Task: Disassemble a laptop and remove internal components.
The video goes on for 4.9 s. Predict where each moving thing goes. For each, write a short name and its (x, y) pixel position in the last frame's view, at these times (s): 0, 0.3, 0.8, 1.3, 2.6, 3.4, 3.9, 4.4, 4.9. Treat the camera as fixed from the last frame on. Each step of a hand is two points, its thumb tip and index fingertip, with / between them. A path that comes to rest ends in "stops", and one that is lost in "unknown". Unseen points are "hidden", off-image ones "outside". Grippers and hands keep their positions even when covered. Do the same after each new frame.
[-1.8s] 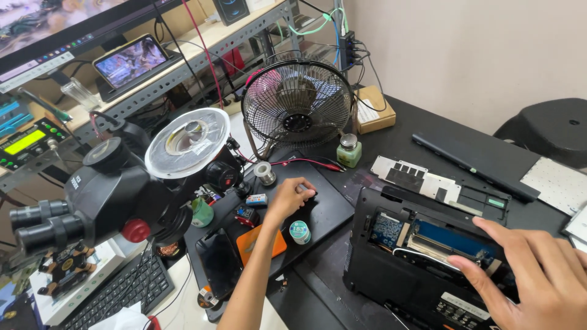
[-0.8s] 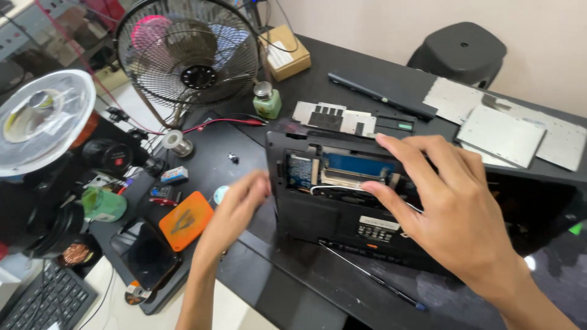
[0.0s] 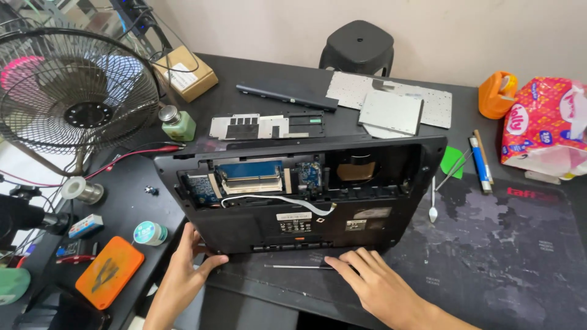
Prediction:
black and gray Acer laptop: (298, 197) (290, 197) (288, 198) (287, 197) (324, 208) (307, 235) (288, 203) (288, 197) (293, 209)
long black-handled screwdriver: (316, 267) (408, 270) (445, 203) (437, 179) hidden hidden hidden hidden (430, 175)
left hand: (227, 258)/(211, 226) (222, 259)/(207, 229) (223, 258)/(209, 222) (221, 260)/(204, 225) (224, 263)/(217, 237) (215, 292)/(218, 260) (205, 261)/(213, 229) (208, 245)/(216, 214) (204, 255)/(219, 217)
right hand: (362, 285)/(330, 259) (411, 272)/(414, 262) (445, 224)/(453, 207) (427, 181)/(431, 168) (379, 135)/(372, 136) (386, 122)/(381, 103) (364, 84)/(370, 84) (382, 95)/(388, 96) (390, 120)/(377, 123)

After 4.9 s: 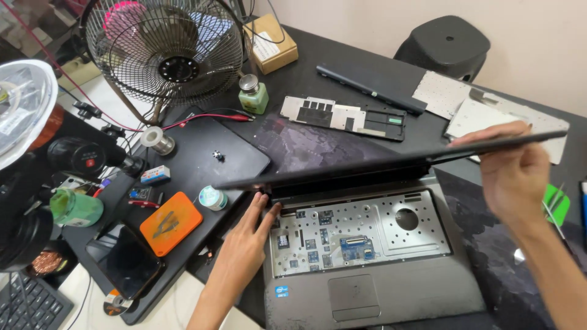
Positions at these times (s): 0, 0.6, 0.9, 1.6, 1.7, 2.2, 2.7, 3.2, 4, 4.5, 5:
black and gray Acer laptop: (362, 215) (358, 224) (361, 229) (360, 223) (360, 222) (354, 209) (355, 197) stops
left hand: (253, 237)/(275, 203) (259, 198)/(254, 197) (285, 214)/(277, 198) (308, 215)/(292, 191) (307, 216)/(291, 190) (306, 219)/(294, 189) (303, 223)/(295, 191) (313, 211)/(297, 187) (268, 225)/(255, 209) stops
right hand: (512, 145)/(489, 145) (434, 177)/(436, 174) (420, 195)/(419, 177) (393, 184)/(416, 160) (391, 178)/(418, 151) (390, 160)/(425, 139) (389, 139)/(420, 113) (385, 126)/(416, 102) (449, 213)/(454, 197) (449, 214)/(448, 203) (443, 216)/(447, 203)

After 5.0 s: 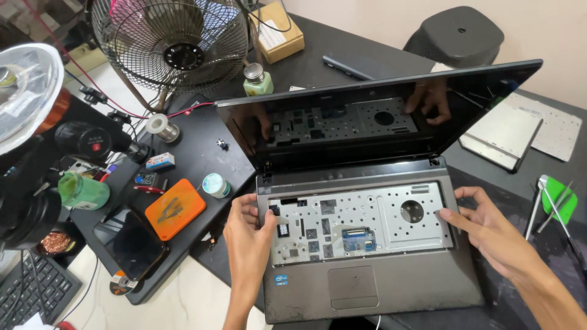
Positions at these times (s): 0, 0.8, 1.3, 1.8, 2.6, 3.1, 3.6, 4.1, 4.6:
black and gray Acer laptop: (360, 188) (358, 185) (355, 179) (354, 184) (360, 185) (357, 185) (377, 193) (372, 181) (370, 147)
left hand: (271, 213)/(257, 199) (271, 203)/(264, 187) (264, 208)/(264, 194) (272, 221)/(257, 209) (340, 256)/(327, 223) (404, 318)/(409, 293) (432, 325)/(429, 304) (416, 282)/(453, 240) (421, 198)/(462, 174)
right hand: (446, 213)/(451, 200) (453, 214)/(448, 199) (462, 217)/(452, 195) (460, 218)/(451, 198) (495, 113)/(505, 91) (501, 94)/(500, 96) (502, 98)/(502, 94) (462, 93)/(460, 91) (448, 105)/(444, 90)

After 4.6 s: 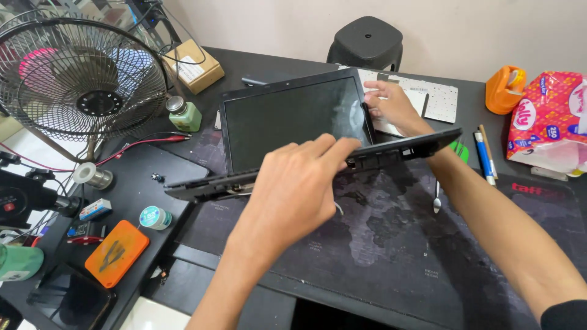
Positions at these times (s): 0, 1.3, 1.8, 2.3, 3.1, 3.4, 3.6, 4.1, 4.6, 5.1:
black and gray Acer laptop: (303, 147) (304, 137) (304, 132) (303, 135) (301, 139) (297, 139) (295, 139) (303, 136) (308, 141) (299, 142)
long black-handled screwdriver: (475, 185) (475, 185) (475, 185) (475, 185) (475, 185) (475, 185) (475, 185) (475, 185) (481, 187) (449, 211)
left hand: (326, 176)/(351, 147) (322, 151)/(365, 115) (353, 141)/(365, 112) (356, 136)/(362, 113) (356, 132)/(357, 116) (353, 125)/(355, 110) (350, 122)/(353, 107) (352, 121)/(358, 104) (385, 132)/(393, 98) (447, 132)/(415, 117)

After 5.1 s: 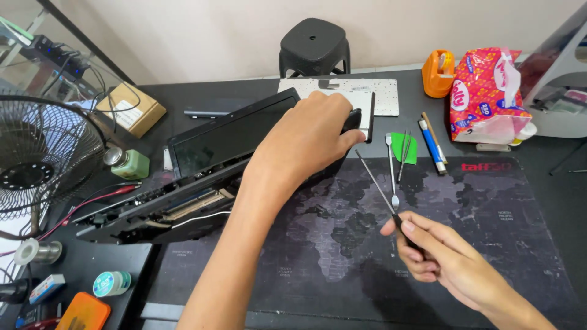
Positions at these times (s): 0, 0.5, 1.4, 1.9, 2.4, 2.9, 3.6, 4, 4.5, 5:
long black-handled screwdriver: (392, 211) (383, 205) (381, 205) (379, 207) (379, 209) (382, 210) (370, 213) (369, 212) (358, 214) (375, 212)
left hand: (365, 138)/(333, 128) (363, 136)/(334, 134) (367, 133)/(340, 129) (368, 130)/(342, 127) (358, 143)/(343, 126) (340, 122)/(344, 117) (340, 129)/(342, 119) (336, 126)/(340, 122) (334, 126)/(327, 91) (341, 133)/(333, 106)
right hand: (409, 225)/(386, 233) (400, 218)/(379, 228) (409, 212)/(396, 228) (406, 210)/(391, 226) (406, 210)/(391, 225) (408, 209)/(396, 224) (403, 207)/(388, 219) (405, 208)/(382, 217) (405, 205)/(383, 216) (417, 210)/(402, 218)

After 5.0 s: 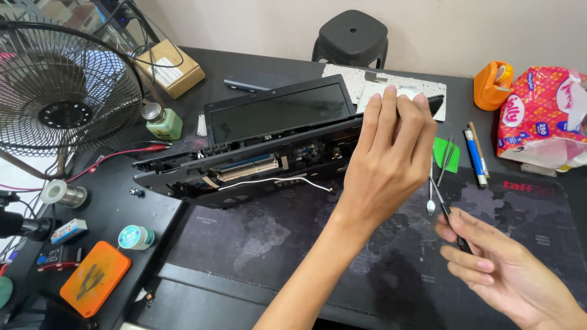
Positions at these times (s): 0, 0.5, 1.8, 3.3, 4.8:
black and gray Acer laptop: (283, 147) (278, 148) (278, 149) (300, 156) (290, 180)
long black-handled screwdriver: (446, 213) (444, 216) (441, 233) (451, 251) (451, 251)
left hand: (417, 127)/(416, 97) (409, 122)/(409, 100) (405, 119)/(408, 100) (429, 138)/(422, 118) (407, 303)/(414, 281)
right hand: (462, 220)/(444, 226) (459, 218)/(441, 226) (449, 241)/(437, 236) (338, 81)/(341, 82) (385, 95)/(382, 62)

